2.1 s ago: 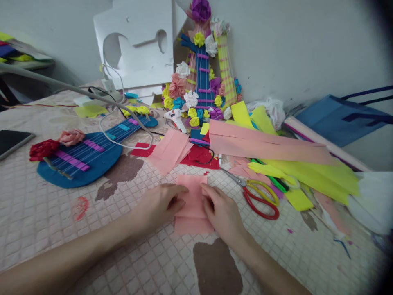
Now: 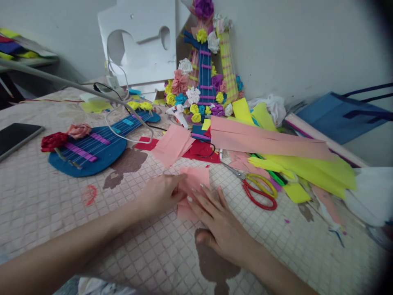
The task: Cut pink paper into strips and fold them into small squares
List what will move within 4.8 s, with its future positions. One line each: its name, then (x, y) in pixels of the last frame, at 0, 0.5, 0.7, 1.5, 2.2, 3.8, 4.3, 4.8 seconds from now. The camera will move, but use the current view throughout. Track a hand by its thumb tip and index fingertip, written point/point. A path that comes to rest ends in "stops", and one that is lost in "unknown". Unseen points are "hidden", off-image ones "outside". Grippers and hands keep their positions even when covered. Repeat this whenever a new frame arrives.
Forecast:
pink paper strip: (193, 193) (194, 194) (194, 194) (195, 193) (194, 193) (202, 172) (199, 183) (192, 180)
left hand: (181, 191)/(186, 183) (186, 199)/(186, 181) (183, 199)/(186, 180) (178, 243)/(194, 207) (178, 228)/(198, 201) (202, 150)/(194, 153) (205, 160)/(204, 164) unknown
right hand: (194, 238)/(189, 201) (210, 232)/(201, 209) (214, 230)/(204, 208) (218, 228)/(208, 210) (210, 210)/(201, 206) (232, 180)/(230, 183) (223, 161)/(221, 163) (223, 167)/(204, 171)

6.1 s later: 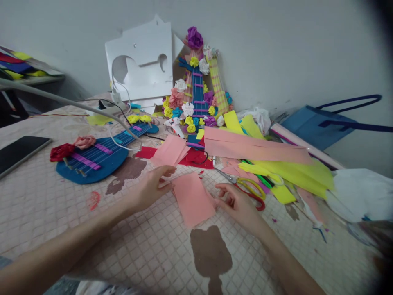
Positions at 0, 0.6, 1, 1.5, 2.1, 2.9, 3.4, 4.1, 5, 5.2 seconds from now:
left hand: (174, 185)/(177, 173) (189, 220)/(199, 204) (193, 210)/(196, 212) (192, 196)/(196, 197) (174, 179)/(183, 174) (173, 178)/(181, 177) (176, 178)/(178, 178) (179, 185)/(184, 182) (180, 187)/(188, 185) (179, 189)/(188, 185)
right hand: (219, 202)/(215, 191) (220, 202)/(215, 204) (216, 209)/(210, 208) (213, 203)/(207, 200) (217, 184)/(209, 183) (211, 198)/(202, 196) (210, 202)/(201, 198) (211, 204)/(201, 197) (209, 209)/(197, 197) (210, 209)/(199, 196)

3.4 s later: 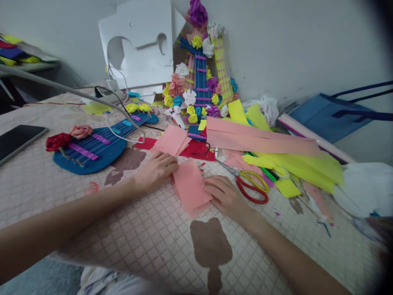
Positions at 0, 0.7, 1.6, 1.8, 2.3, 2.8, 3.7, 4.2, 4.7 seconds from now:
left hand: (176, 170)/(178, 170) (179, 177)/(184, 174) (180, 179)/(188, 177) (179, 181)/(188, 177) (179, 181)/(188, 176) (178, 181)/(189, 176) (188, 182)/(200, 175) (184, 171)/(193, 160) (177, 164)/(186, 154)
right hand: (211, 194)/(202, 190) (212, 196)/(201, 189) (210, 202)/(197, 190) (210, 202)/(199, 188) (203, 222)/(193, 198) (201, 235)/(189, 208) (201, 233)/(189, 207) unknown

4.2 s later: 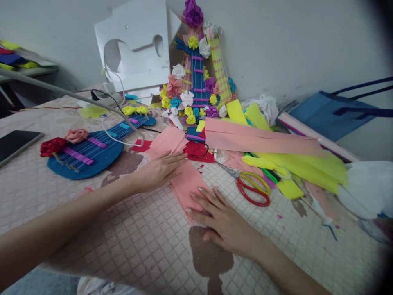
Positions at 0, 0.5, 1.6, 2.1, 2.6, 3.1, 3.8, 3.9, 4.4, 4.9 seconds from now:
pink paper strip: (190, 188) hidden (193, 193) (191, 192) (192, 192) (193, 190) (193, 188) (194, 186) (204, 182) (202, 181)
left hand: (181, 175)/(191, 163) (175, 167)/(184, 157) (183, 202)/(197, 179) (174, 163)/(172, 164) (180, 169)/(173, 169) (183, 168)/(183, 162) (186, 162)/(185, 159) (185, 158)/(185, 156) (198, 198)/(202, 180) (194, 187)/(196, 179)

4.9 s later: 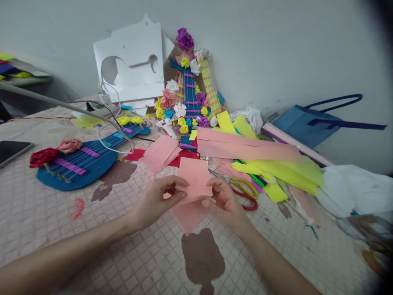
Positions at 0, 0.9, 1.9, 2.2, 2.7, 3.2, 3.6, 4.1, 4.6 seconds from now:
pink paper strip: (193, 188) (194, 188) (194, 192) (193, 192) (193, 192) (193, 197) (189, 205) (187, 210) (185, 210)
left hand: (186, 194)/(188, 186) (184, 193)/(188, 187) (184, 192)/(189, 189) (184, 192)/(190, 188) (184, 191)/(187, 180) (184, 192)/(186, 192) (188, 188)/(190, 188) (186, 188)/(190, 185) (183, 178)/(187, 181)
right hand: (206, 200)/(209, 186) (207, 193)/(207, 190) (208, 193)/(209, 187) (209, 191)/(208, 188) (211, 190)/(209, 190) (211, 190)/(208, 191) (206, 192)/(206, 186) (203, 182)/(201, 184) (200, 185)/(200, 189)

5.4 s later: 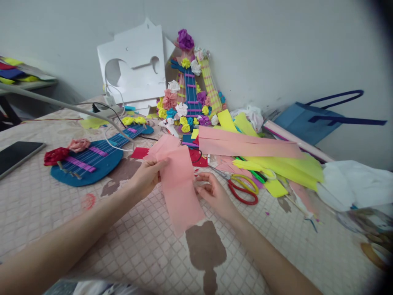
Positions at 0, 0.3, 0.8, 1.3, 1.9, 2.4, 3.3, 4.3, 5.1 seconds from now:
pink paper strip: (181, 189) (178, 187) (177, 188) (178, 190) (186, 187) (192, 189) (188, 192) (184, 195) (184, 195)
left hand: (173, 161)/(172, 165) (169, 160)/(170, 158) (174, 170)/(175, 167) (173, 171)/(177, 168) (181, 180)/(185, 178) (190, 186)/(196, 186) (181, 184)/(182, 177) (172, 178)/(175, 171) (170, 174)/(173, 172)
right hand: (199, 190)/(198, 178) (204, 201)/(190, 193) (198, 212)/(190, 207) (197, 222)/(190, 209) (204, 191)/(202, 184) (203, 173)/(204, 166) (202, 196)/(202, 179) (199, 201)/(196, 198) (200, 195)/(196, 188)

